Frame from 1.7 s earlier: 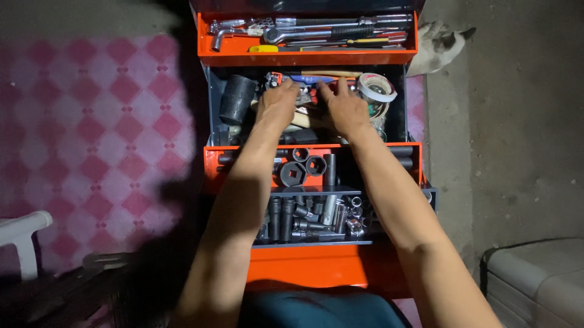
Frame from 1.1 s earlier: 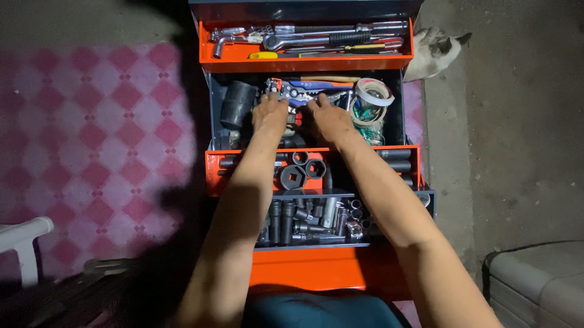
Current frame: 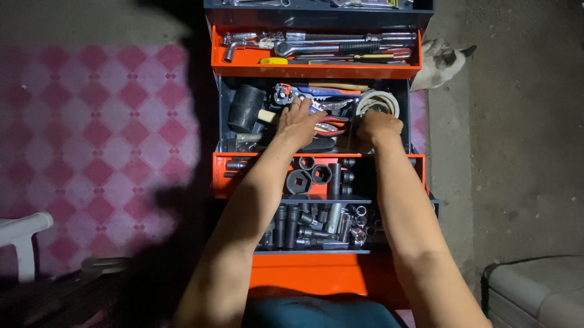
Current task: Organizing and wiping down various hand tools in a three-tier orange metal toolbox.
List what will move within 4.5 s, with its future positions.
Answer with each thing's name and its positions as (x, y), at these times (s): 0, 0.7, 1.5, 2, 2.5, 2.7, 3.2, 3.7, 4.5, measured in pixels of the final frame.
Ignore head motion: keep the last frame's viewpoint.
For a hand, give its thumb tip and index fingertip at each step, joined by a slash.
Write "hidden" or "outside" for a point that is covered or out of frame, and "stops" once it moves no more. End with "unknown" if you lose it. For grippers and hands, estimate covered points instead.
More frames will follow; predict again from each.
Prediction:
blue and orange wire stripper: (305, 95) (302, 93) (299, 89) (320, 93) (319, 95) (312, 108) (297, 109) (310, 98) (310, 106)
white wiping cloth: hidden hidden (336, 125) (341, 126) (346, 127) (341, 131) (335, 131) (342, 85) outside
left hand: (312, 132)/(325, 115) (327, 128)/(331, 110) (330, 92)/(330, 88) (310, 89)/(308, 84) (303, 101)/(312, 89) (303, 121)/(311, 99) (291, 141)/(292, 95) (317, 124)/(303, 68) (276, 95)/(344, 72)
right hand: (365, 131)/(370, 126) (358, 104)/(365, 98) (344, 85)/(363, 76) (341, 98)/(356, 85) (342, 106)/(336, 95) (327, 109)/(332, 114) (318, 93)/(338, 93) (375, 59)/(342, 52) (468, 7)/outside

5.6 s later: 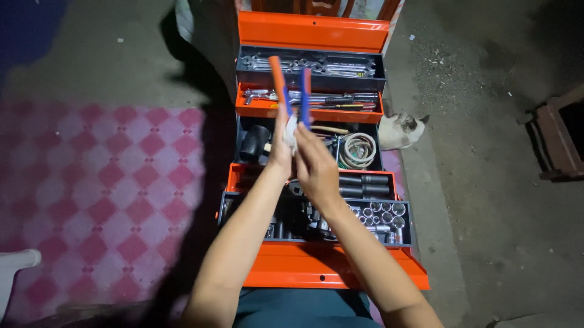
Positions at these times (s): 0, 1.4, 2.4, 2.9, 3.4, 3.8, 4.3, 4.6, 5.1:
blue and orange wire stripper: (294, 105) (315, 154) (309, 125) (302, 127) (306, 112) (306, 109) (305, 113) (301, 122) (295, 133)
white wiping cloth: (291, 133) (339, 112) (347, 131) (338, 131) (330, 132) (327, 130) (323, 133) (320, 139) (311, 145)
left hand: (280, 107)/(302, 117) (298, 125)/(321, 142) (283, 112)/(289, 126) (278, 128)/(285, 133) (289, 141)/(290, 138) (300, 182)/(290, 156) (294, 180)/(299, 161) (293, 182)/(299, 160) (291, 174)/(294, 171)
right hand: (299, 150)/(296, 128) (322, 121)/(322, 113) (342, 125)/(335, 133) (311, 162)/(323, 131) (319, 150)/(330, 124) (316, 145)/(330, 122) (314, 148)/(320, 128) (312, 153)/(320, 133) (307, 165)/(314, 136)

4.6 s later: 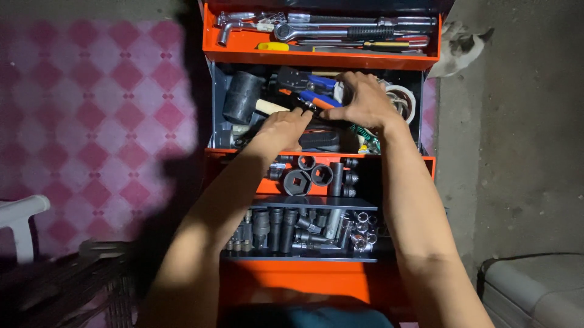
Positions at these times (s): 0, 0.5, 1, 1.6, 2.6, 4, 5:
blue and orange wire stripper: (308, 88) (292, 92) hidden hidden hidden hidden hidden
red-handled needle-nose pliers: (305, 135) (309, 136) (305, 132) (299, 125) (321, 59) (409, 142) (365, 211)
white wiping cloth: (339, 91) (324, 94) (333, 92) (335, 77) (321, 134) (359, 126) (523, 38)
left hand: (297, 148)/(306, 115) (293, 137)/(298, 131) (303, 128)/(313, 114) (307, 102)/(306, 104) (328, 76)/(330, 59) (360, 146)/(359, 109) (358, 167)/(360, 155)
right hand: (325, 118)/(340, 77) (316, 125)/(329, 78) (338, 101)/(330, 80) (308, 147)/(303, 76) (337, 75)/(317, 80) (378, 123)/(387, 109) (571, 40)/outside

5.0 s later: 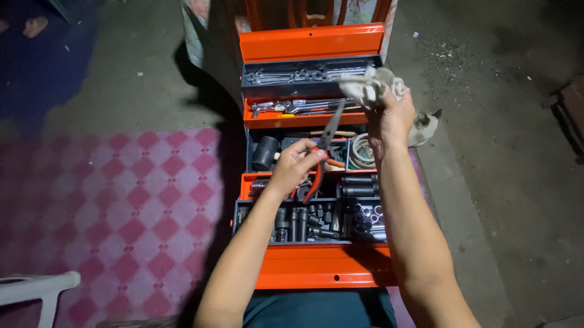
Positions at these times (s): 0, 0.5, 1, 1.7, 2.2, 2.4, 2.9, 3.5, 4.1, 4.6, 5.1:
red-handled needle-nose pliers: (319, 150) (318, 150) (307, 148) (306, 147) (313, 162) (319, 162) (319, 162) (319, 136) (322, 128) (288, 103) (318, 114)
white wiping cloth: (370, 87) (333, 110) (357, 125) (349, 136) (332, 135) (349, 132) (369, 126) (370, 100) (354, 109) (300, 98) (310, 121)
left hand: (322, 153)/(323, 150) (311, 142)/(319, 148) (309, 149)/(323, 155) (307, 147)/(310, 151) (319, 164)/(319, 160) (324, 166)/(323, 162) (323, 165)/(320, 164) (322, 130)/(330, 138) (324, 120)/(334, 131) (282, 102)/(302, 104) (314, 118)/(306, 111)
right hand: (382, 83)/(388, 75) (340, 121)/(341, 99) (366, 126)/(363, 107) (347, 135)/(343, 121) (318, 140)/(315, 135) (338, 129)/(333, 121) (371, 117)/(358, 119) (381, 80)/(369, 84) (386, 91)/(351, 90) (293, 139)/(291, 107) (325, 117)/(320, 103)

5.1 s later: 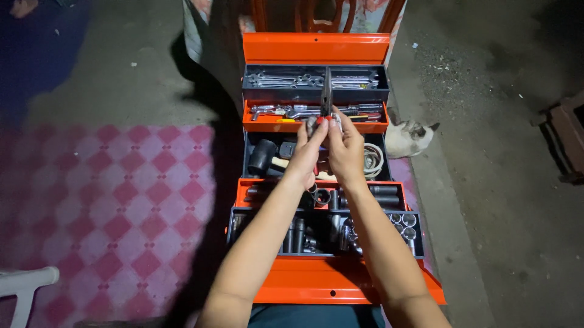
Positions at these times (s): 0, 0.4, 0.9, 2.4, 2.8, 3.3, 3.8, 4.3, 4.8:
red-handled needle-nose pliers: (325, 118) (311, 113) (316, 107) (289, 114) (313, 108) (356, 154) (339, 146) (327, 162) (320, 164)
white wiping cloth: (317, 125) (359, 110) (324, 111) (301, 133) (351, 116) (390, 121) (391, 113) (402, 101) (391, 124)
left hand: (321, 122)/(312, 115) (303, 116)/(320, 122) (299, 108)/(322, 111) (285, 117)/(301, 119) (296, 111)/(306, 116) (356, 158)/(337, 126) (347, 157)/(343, 158) (336, 174)/(333, 176) (330, 177)/(329, 181)
right hand: (332, 121)/(327, 107) (374, 110)/(364, 94) (323, 128)/(323, 115) (301, 141)/(296, 130) (371, 114)/(355, 107) (412, 109)/(378, 124) (422, 99)/(382, 98) (406, 93)/(392, 104) (374, 117)/(371, 122)

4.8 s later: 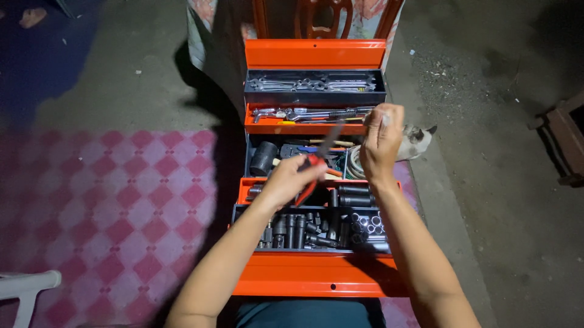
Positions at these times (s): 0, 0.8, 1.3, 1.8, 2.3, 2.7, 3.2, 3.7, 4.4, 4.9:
red-handled needle-nose pliers: (317, 159) (319, 138) (314, 142) (310, 169) (305, 175) (305, 177) (304, 184) (298, 195) (297, 192) (291, 202)
white wiping cloth: (386, 118) (341, 144) (328, 149) (321, 170) (314, 176) (315, 178) (326, 177) (322, 183) (318, 178) (310, 185)
left hand: (326, 172)/(326, 176) (316, 132)/(325, 146) (302, 130)/(298, 132) (290, 164)/(285, 160) (287, 172)/(281, 169) (286, 181)/(284, 174) (285, 183)/(280, 181) (280, 194)/(273, 191) (279, 205)/(271, 202) (291, 208)/(286, 207)
right hand: (370, 112)/(366, 117) (335, 145)/(328, 149) (317, 165)/(325, 139) (322, 182)/(325, 162) (311, 185)/(318, 165) (314, 185)/(320, 169) (330, 179)/(330, 170) (319, 188)/(327, 183) (320, 177)/(323, 174) (316, 183)/(317, 178)

